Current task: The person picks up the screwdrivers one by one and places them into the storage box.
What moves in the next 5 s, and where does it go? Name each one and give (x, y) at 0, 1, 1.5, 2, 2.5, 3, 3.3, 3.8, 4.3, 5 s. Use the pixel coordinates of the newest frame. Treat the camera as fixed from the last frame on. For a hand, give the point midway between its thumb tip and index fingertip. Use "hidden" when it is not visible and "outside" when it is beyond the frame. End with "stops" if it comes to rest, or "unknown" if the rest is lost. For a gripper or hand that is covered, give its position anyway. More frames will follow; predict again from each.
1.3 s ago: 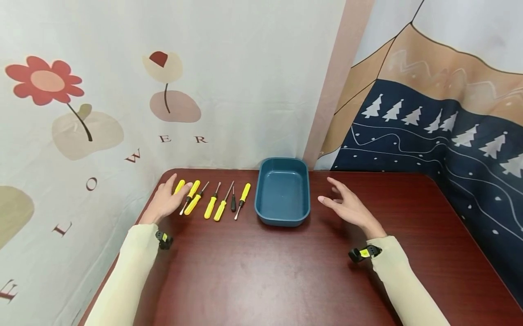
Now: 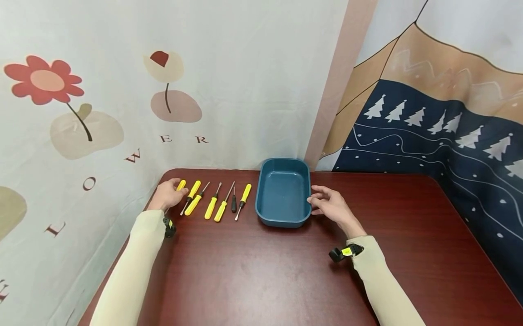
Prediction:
yellow and black screwdriver: (179, 188) (180, 189) (181, 187) (182, 184) (186, 183) (193, 181) (197, 181) (205, 180) (212, 179) (223, 178)
left hand: (174, 185) (172, 187) (172, 185) (174, 182) (178, 180) (184, 179) (188, 178) (197, 177) (205, 175) (216, 174)

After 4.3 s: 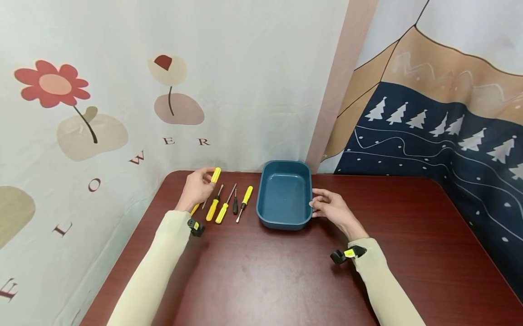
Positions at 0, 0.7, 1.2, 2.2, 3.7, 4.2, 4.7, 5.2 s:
yellow and black screwdriver: (213, 180) (224, 180) (230, 182) (245, 182) (266, 181) (275, 182) (280, 184) (285, 183)
left hand: (206, 176) (218, 175) (224, 177) (240, 177) (261, 176) (270, 177) (275, 179) (279, 178)

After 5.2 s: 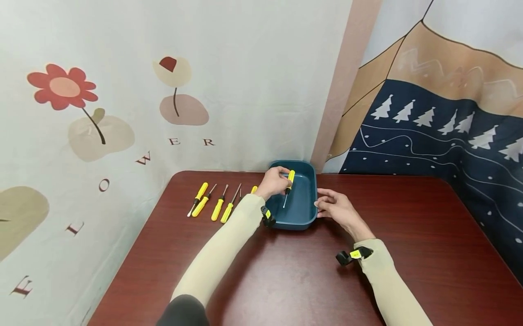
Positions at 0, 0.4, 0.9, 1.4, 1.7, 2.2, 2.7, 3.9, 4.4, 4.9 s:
yellow and black screwdriver: (289, 183) (292, 183) (299, 184) (303, 187) (306, 187) (308, 187) stops
left hand: (284, 178) (287, 177) (293, 179) (297, 185) (298, 187) (301, 188) (301, 187) (303, 178) (307, 177) (298, 172)

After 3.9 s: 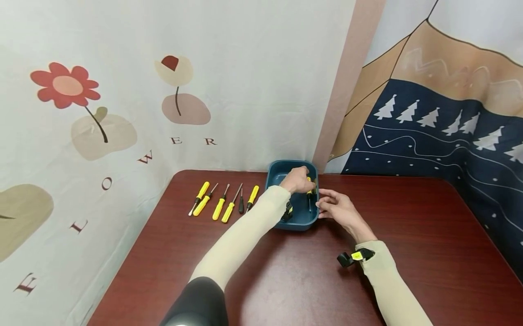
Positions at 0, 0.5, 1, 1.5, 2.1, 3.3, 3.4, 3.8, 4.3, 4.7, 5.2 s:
left hand: (305, 178) (308, 177) (300, 172) (287, 168) (266, 162) unknown

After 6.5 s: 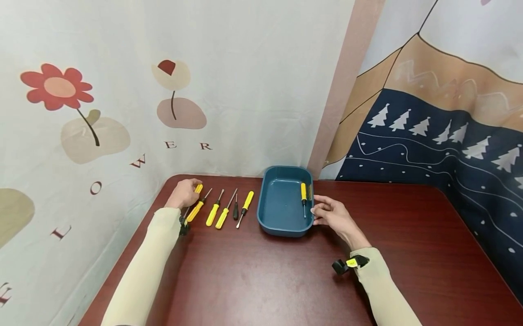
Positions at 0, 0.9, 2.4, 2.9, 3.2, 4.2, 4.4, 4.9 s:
yellow and black screwdriver: (195, 195) (203, 192) (232, 190) (243, 186) (251, 183) (273, 187) (276, 188) (282, 189)
left hand: (191, 189) (199, 186) (228, 182) (240, 176) (247, 175) (271, 178) (274, 179) (279, 181)

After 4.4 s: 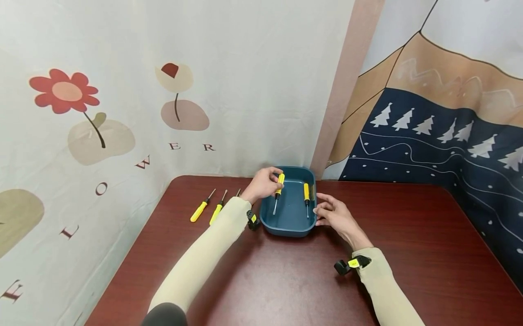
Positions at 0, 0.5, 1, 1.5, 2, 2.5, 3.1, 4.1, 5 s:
yellow and black screwdriver: (279, 188) (284, 190) (292, 190) (295, 193) (298, 195) (300, 196) stops
left hand: (276, 179) (282, 181) (289, 182) (292, 184) (294, 185) (296, 187) (296, 188) (297, 182) (303, 182)

